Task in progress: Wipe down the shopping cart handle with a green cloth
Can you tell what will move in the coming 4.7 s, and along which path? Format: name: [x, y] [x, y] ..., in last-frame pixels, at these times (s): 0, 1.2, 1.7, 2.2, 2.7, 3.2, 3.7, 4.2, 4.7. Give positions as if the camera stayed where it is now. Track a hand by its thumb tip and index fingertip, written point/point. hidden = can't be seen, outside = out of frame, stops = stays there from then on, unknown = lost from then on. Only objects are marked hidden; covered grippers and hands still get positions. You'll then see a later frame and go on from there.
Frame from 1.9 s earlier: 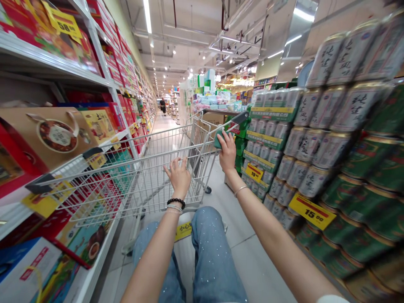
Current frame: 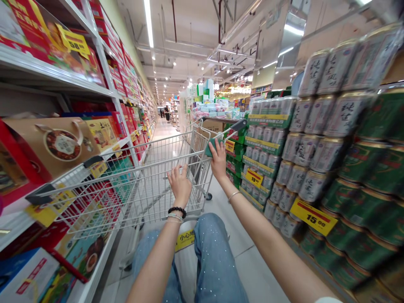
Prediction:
green cloth: [211, 148] [208, 159] [215, 162] [205, 182] [205, 156] [193, 179] [189, 171] [199, 167] [192, 191]
left hand: [183, 179]/[186, 165] [188, 198]/[190, 185] [189, 200]/[189, 186] [189, 200]/[190, 186] [174, 202]/[177, 190] [171, 205]/[172, 191] [174, 203]/[174, 190] [177, 203]/[176, 190] [179, 203]/[178, 191]
right hand: [215, 159]/[208, 144] [212, 167]/[203, 157] [219, 169]/[210, 158] [209, 190]/[198, 182] [209, 167]/[201, 153] [199, 183]/[187, 175] [194, 181]/[183, 170] [204, 176]/[193, 167] [196, 196]/[191, 188]

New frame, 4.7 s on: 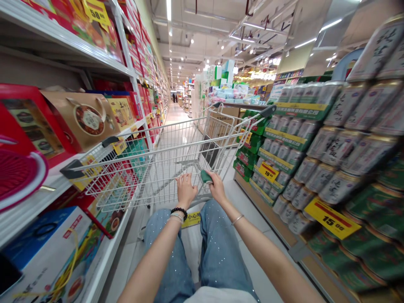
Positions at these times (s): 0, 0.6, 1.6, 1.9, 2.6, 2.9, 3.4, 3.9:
green cloth: [206, 176] [207, 193] [214, 151] [210, 159] [209, 164] [208, 164] [205, 173] [203, 173]
left hand: [193, 186]/[192, 174] [204, 190]/[200, 188] [183, 184]/[186, 176] [184, 186]/[188, 176] [186, 189]/[190, 176] stops
right hand: [210, 181]/[205, 173] [211, 193]/[208, 189] [215, 162]/[207, 151] [212, 171]/[204, 160] [213, 174]/[203, 164] [216, 175]/[206, 162] [211, 184]/[200, 173] [208, 184]/[197, 173]

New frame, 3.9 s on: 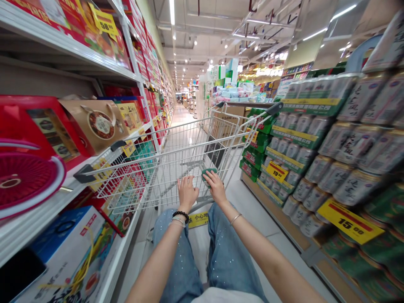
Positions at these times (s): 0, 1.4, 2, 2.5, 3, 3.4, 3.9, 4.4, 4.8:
green cloth: [209, 173] [203, 172] [199, 175] [197, 174] [197, 173] [199, 160] [197, 164] [192, 175] [191, 175]
left hand: [194, 188]/[195, 178] [184, 191]/[189, 181] [174, 191]/[177, 180] [176, 189]/[178, 181] [175, 190]/[178, 182] [175, 191]/[177, 182] [177, 191]/[178, 181] stops
right hand: [214, 184]/[203, 174] [212, 184]/[200, 173] [207, 184]/[195, 174] [204, 187]/[191, 178] [202, 184]/[190, 175] [204, 173]/[194, 161] [203, 177]/[191, 166] [200, 184]/[188, 173] [197, 187]/[184, 179]

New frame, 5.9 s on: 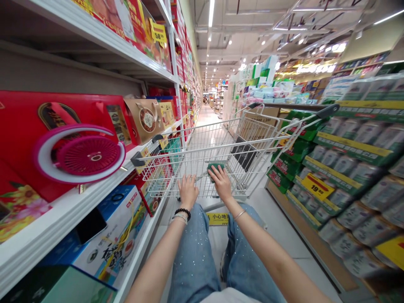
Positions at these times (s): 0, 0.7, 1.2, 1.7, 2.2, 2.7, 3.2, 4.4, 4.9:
green cloth: [216, 168] [214, 173] [216, 171] [223, 175] [232, 166] [235, 170] [242, 173] [231, 177] [225, 174]
metal wire shopping cart: [217, 160] [216, 158] [216, 157] [214, 158] [211, 156] [215, 158] [225, 158] [236, 159] [236, 159]
left hand: [193, 186]/[195, 175] [197, 188]/[198, 174] [201, 187]/[202, 174] [204, 187]/[204, 175] [203, 186]/[204, 173] [204, 188]/[205, 173] [209, 189]/[211, 174] [212, 189]/[215, 174] [211, 188]/[215, 175]
right hand: [218, 179]/[207, 170] [219, 184]/[208, 176] [219, 181]/[208, 172] [230, 180]/[220, 175] [236, 167]/[229, 162] [240, 171]/[232, 166] [247, 174]/[239, 169] [235, 185]/[225, 176] [228, 183]/[219, 175]

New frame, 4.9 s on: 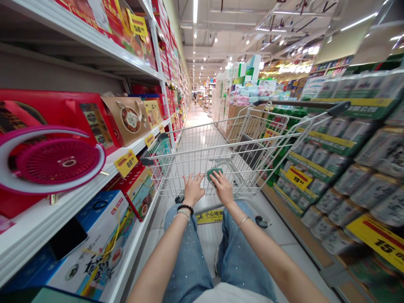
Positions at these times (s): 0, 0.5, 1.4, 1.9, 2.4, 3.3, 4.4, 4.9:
green cloth: [214, 173] [212, 173] [207, 160] [206, 163] [205, 167] [200, 173] [195, 174] [194, 171]
left hand: [201, 188]/[204, 174] [200, 189]/[202, 175] [189, 191]/[189, 175] [190, 193]/[189, 176] [189, 192]/[190, 176] [189, 192]/[191, 177] [174, 191]/[174, 178] [174, 192]/[175, 178]
right hand: [217, 182]/[209, 174] [215, 183]/[206, 176] [210, 173]/[200, 165] [210, 175]/[199, 166] [212, 177]/[201, 168] [203, 182]/[194, 175] [198, 182]/[189, 175] [196, 181]/[187, 173]

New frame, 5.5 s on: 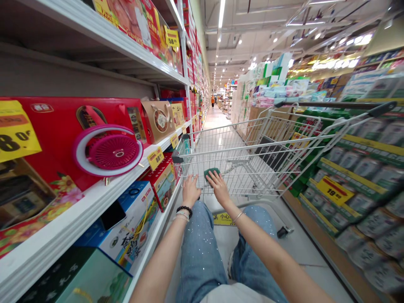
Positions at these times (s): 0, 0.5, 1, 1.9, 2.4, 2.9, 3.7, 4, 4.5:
green cloth: [211, 173] [211, 171] [210, 168] [206, 175] [203, 177] [201, 175] [197, 168] [198, 179] [194, 176]
left hand: [196, 189]/[197, 175] [197, 191]/[198, 176] [198, 191]/[199, 177] [190, 192]/[189, 177] [188, 194]/[189, 177] [190, 192]/[188, 177] [189, 194]/[191, 179] [186, 193]/[189, 178] [183, 203]/[191, 193]
right hand: [215, 183]/[205, 175] [213, 182]/[204, 174] [211, 179]/[203, 171] [211, 184]/[201, 175] [208, 187]/[197, 178] [203, 186]/[195, 179] [200, 181]/[190, 174] [201, 189]/[191, 182] [197, 187]/[188, 181]

